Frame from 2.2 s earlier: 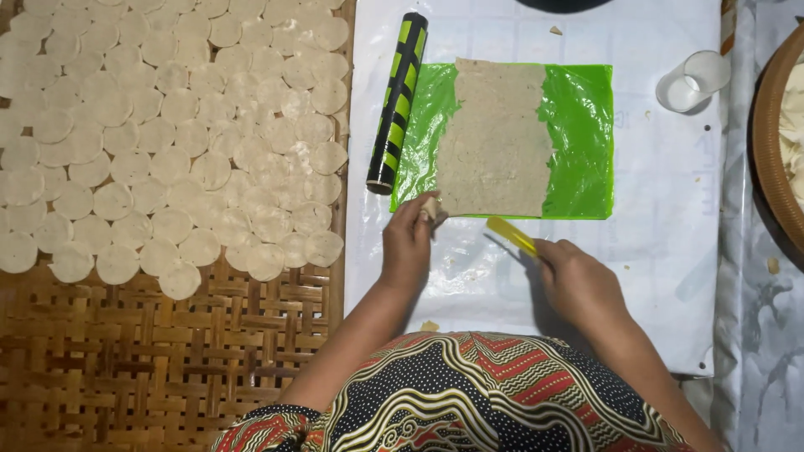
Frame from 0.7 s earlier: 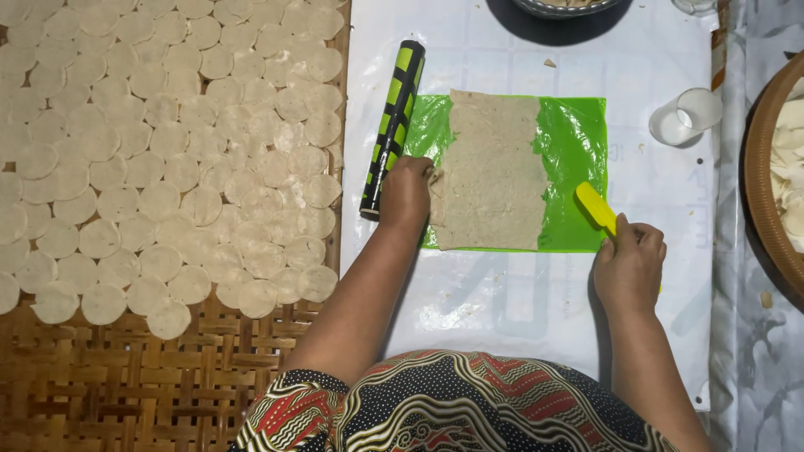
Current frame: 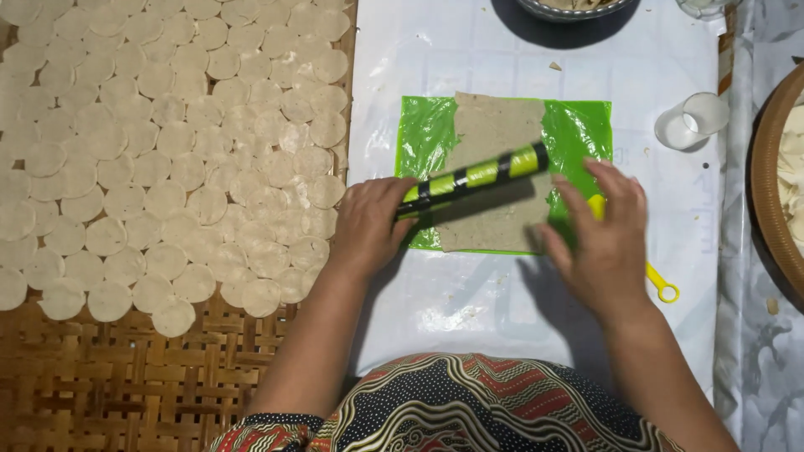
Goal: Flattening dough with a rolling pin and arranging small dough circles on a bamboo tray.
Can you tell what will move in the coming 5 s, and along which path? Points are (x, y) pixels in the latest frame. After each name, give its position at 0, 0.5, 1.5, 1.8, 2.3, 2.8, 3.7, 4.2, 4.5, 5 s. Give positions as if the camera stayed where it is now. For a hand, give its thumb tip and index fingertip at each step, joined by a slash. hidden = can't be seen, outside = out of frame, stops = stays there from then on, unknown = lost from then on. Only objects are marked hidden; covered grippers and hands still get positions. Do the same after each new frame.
green and black striped rolling pin: (457, 183) (464, 217) (470, 161) (469, 194) (461, 241) (473, 278) (516, 224) stops
yellow plastic spatula: (634, 254) (634, 254) (634, 254) (634, 254) (634, 254) (628, 267) outside outside outside outside
flattened dough sheet: (495, 157) (504, 165) (502, 191) (499, 165) (501, 170) (491, 178) stops
gray woven bowl of dough: (572, 6) (572, 6) (572, 6) (572, 6) (572, 6) (572, 6) (572, 6) outside outside outside
left hand: (413, 218)/(409, 178) (426, 207)/(424, 168) (424, 179)/(423, 135) (445, 181)/(428, 133) (420, 244)/(410, 203) (417, 277)/(421, 249) (528, 25)/outside outside outside outside
right hand: (538, 229)/(557, 179) (477, 224)/(496, 183) (500, 185)/(499, 137) (490, 182)/(501, 141) (487, 250)/(507, 202) (628, 292)/(638, 254) outside outside outside outside

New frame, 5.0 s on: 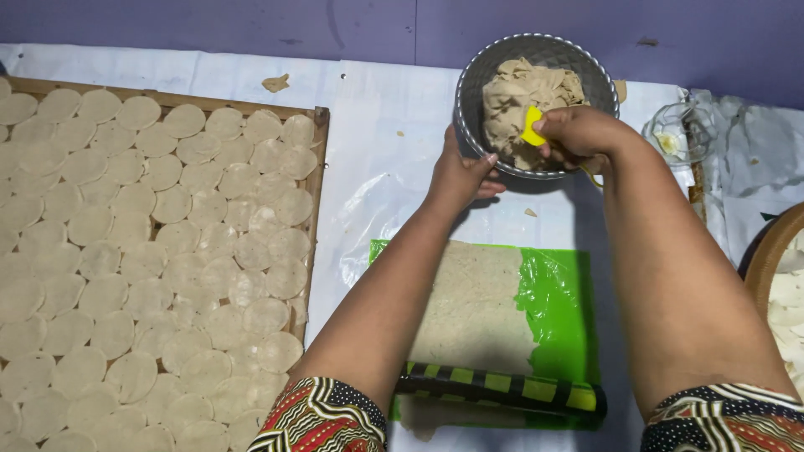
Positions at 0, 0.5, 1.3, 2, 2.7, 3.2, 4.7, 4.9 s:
green and black striped rolling pin: (500, 388) (500, 388) (500, 388) (497, 378) (447, 275) (442, 266) (439, 311) (436, 324)
yellow plastic spatula: (540, 129) (469, 261) (463, 292) (592, 330) stops
flattened dough sheet: (475, 324) (475, 324) (475, 324) (475, 324) (454, 322) (455, 316) (445, 285) (445, 289)
gray woven bowl of dough: (536, 105) (514, 142) stops
lump of dough: hidden (438, 232) (431, 275) (432, 259) (413, 255) (417, 239) (423, 223) (423, 223)
left hand: (491, 157)/(450, 121) (368, 256)/(374, 241) (422, 245)/(419, 229) (423, 257)/(421, 218) (393, 245)/(385, 217) (386, 238)/(373, 200) (393, 246)/(363, 211) (386, 272)/(370, 235)
right hand: (537, 127)/(539, 139) (491, 262)/(479, 257) (488, 300)/(478, 277) (504, 393)/(492, 353) (434, 269)/(449, 229) (445, 243)/(464, 205) (464, 249)/(481, 215) (461, 280)/(471, 248)

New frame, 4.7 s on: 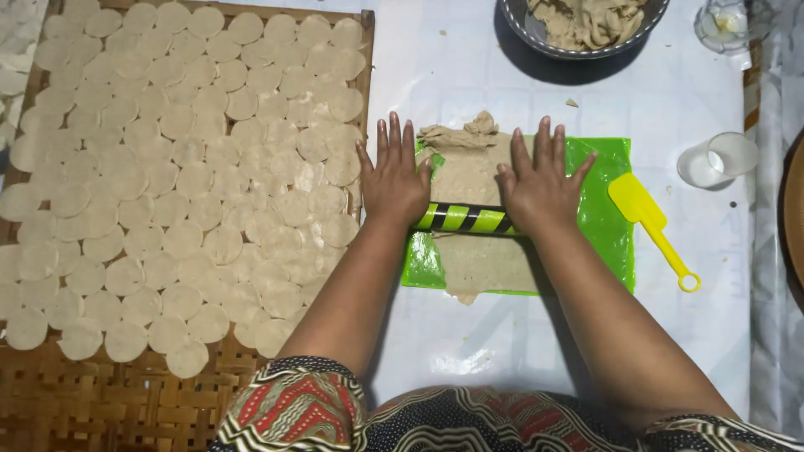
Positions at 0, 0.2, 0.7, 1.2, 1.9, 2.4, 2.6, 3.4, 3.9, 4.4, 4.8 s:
green and black striped rolling pin: (475, 220) (470, 232) (470, 237) (460, 280) (473, 247) (479, 177) (475, 192) (470, 206) (473, 134) (465, 119) (470, 151)
flattened dough sheet: (480, 198) (479, 204) (478, 209) (488, 209) (488, 208) (485, 215) (483, 220) (479, 229) (484, 216) (481, 214) (479, 228)
left hand: (427, 154)/(395, 116) (419, 182)/(403, 143) (425, 186)/(405, 147) (417, 268)/(403, 230) (434, 253)/(422, 213) (430, 107)/(407, 66) (418, 154)/(407, 104) (428, 223)/(413, 182) (432, 87)/(411, 56) (426, 79)/(405, 53) (425, 126)/(409, 86)
right hand: (504, 158)/(525, 121) (499, 191)/(511, 158) (495, 188)/(509, 155) (487, 277)/(495, 238) (490, 270)/(517, 226) (509, 116)/(529, 81) (497, 154)/(513, 113) (494, 230)/(523, 185) (498, 87)/(513, 63) (482, 105)/(516, 88) (502, 182)/(512, 144)

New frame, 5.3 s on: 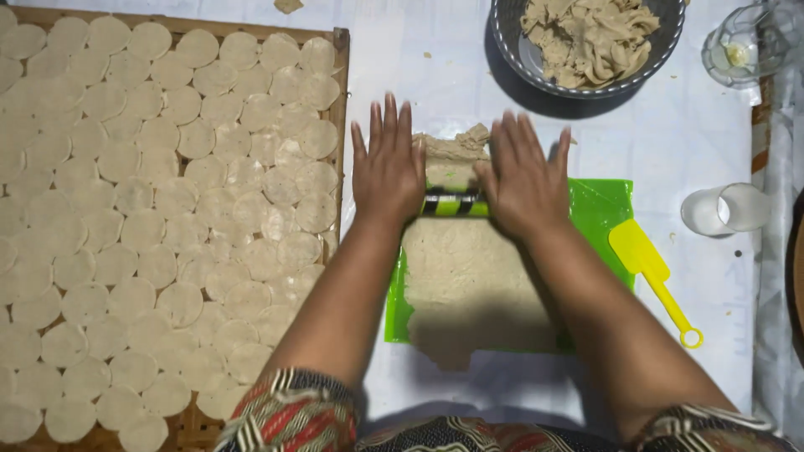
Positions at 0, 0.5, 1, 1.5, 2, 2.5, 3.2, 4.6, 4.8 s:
green and black striped rolling pin: (460, 203) (451, 250) (451, 177) (469, 268) (474, 326) (474, 326) (474, 326) (553, 264) (556, 268)
yellow plastic spatula: (653, 277) (653, 277) (653, 277) (653, 277) (631, 265) (463, 179) (619, 225) (599, 222) (599, 222)
flattened dough sheet: (475, 261) (470, 275) (474, 259) (481, 243) (469, 252) stops
left hand: (422, 138)/(403, 100) (415, 249)/(398, 205) (415, 108)/(382, 68) (403, 227)/(384, 186) (419, 149)/(416, 115) (426, 149)/(431, 133) (449, 164)/(443, 138) (427, 230)/(407, 194) (427, 235)/(404, 198)
right hand: (478, 163)/(498, 121) (469, 274)/(500, 218) (461, 144)/(482, 94) (502, 286)/(497, 250) (619, 275)/(644, 272) (469, 181)/(474, 169) (608, 245)/(633, 208) (561, 309)/(587, 276) (563, 314)/(590, 283)

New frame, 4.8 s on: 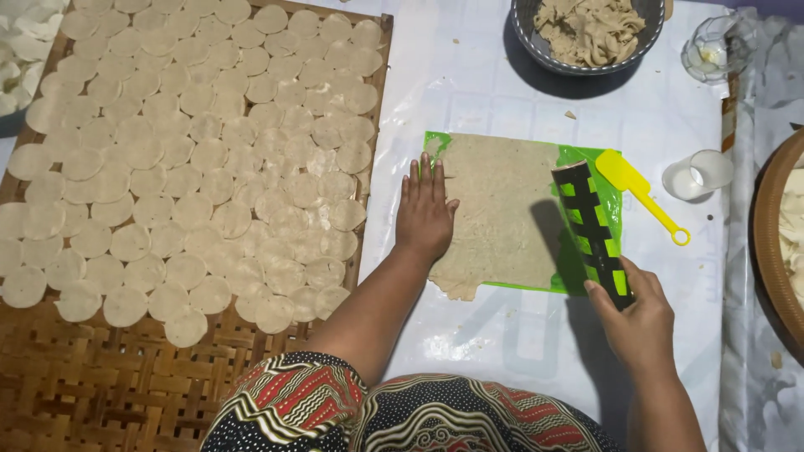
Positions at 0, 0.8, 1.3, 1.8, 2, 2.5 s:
green and black striped rolling pin: (593, 236) (470, 227) (467, 200) (462, 202) (466, 208) (462, 239)
flattened dough sheet: (498, 213) (500, 200) (488, 214) (485, 212) (486, 199) (490, 206)
left hand: (456, 200)/(435, 161) (418, 198)/(414, 169) (419, 153)/(404, 116) (416, 163)/(398, 133) (415, 179)/(397, 144) (409, 194)/(399, 154)
right hand: (592, 286)/(622, 257) (461, 252)/(469, 207) (465, 175)/(488, 137) (459, 184)/(486, 148) (472, 200)/(491, 169) (486, 204)/(497, 168)

